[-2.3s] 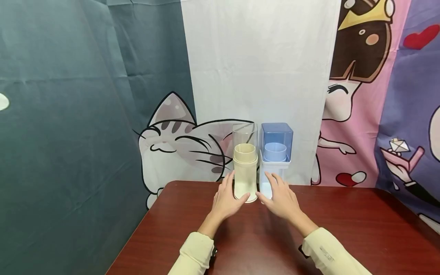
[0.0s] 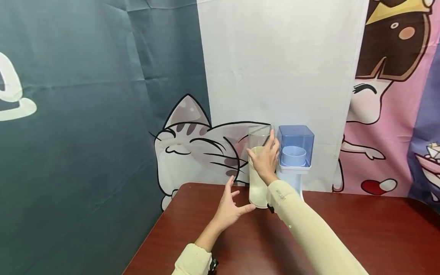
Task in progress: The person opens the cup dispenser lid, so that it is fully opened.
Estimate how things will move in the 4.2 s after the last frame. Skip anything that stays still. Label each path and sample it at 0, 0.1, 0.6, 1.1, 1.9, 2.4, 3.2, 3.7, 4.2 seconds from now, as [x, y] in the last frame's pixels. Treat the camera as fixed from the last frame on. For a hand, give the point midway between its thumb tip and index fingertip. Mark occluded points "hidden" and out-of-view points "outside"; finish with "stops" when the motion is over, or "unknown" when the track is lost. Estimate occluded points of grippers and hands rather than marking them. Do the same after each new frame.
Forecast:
cream cup dispenser stand: [258, 180] [258, 179] [259, 182] [258, 188] [260, 211] [269, 228] [284, 240] stops
clear plastic dispenser lid: [260, 144] [260, 143] [260, 145] [258, 150] [262, 171] [272, 187] [289, 197] stops
left hand: [243, 190] [243, 190] [243, 189] [243, 188] [243, 187] [248, 194] [266, 212] stops
right hand: [259, 140] [260, 140] [260, 142] [259, 147] [268, 165] [284, 180] [302, 186] [307, 186] [302, 191]

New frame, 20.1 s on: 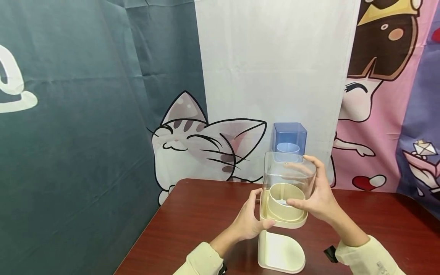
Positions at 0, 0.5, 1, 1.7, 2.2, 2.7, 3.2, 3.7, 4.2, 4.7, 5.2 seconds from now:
cream cup dispenser stand: [281, 226] [281, 225] [281, 227] [281, 226] [278, 223] [268, 221] [263, 219] [260, 215] [261, 214] [260, 212] [259, 209]
clear plastic dispenser lid: [289, 185] [288, 183] [288, 183] [311, 171] [329, 176] [333, 184] [329, 189] [326, 195] [316, 204] [306, 212] [291, 219]
left hand: [270, 206] [270, 206] [270, 206] [269, 205] [266, 201] [254, 200] [246, 198] [243, 191] [249, 194] [250, 192] [251, 189]
right hand: [296, 179] [295, 175] [297, 182] [327, 159] [347, 163] [347, 171] [347, 179] [342, 184] [329, 193] [317, 199] [301, 207]

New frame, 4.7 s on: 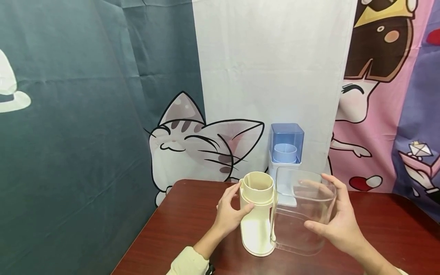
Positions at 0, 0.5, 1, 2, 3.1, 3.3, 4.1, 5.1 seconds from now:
cream cup dispenser stand: [257, 212] [256, 209] [255, 202] [252, 188] [251, 176] stops
clear plastic dispenser lid: [302, 212] [288, 220] [281, 223] [271, 219] [260, 209] [258, 207] [254, 205] [253, 203]
left hand: [247, 193] [249, 189] [247, 184] [245, 171] [243, 160] [243, 159] [240, 157] [234, 170]
right hand: [313, 200] [298, 207] [289, 211] [278, 211] [264, 202] [263, 200] [258, 199] [258, 191]

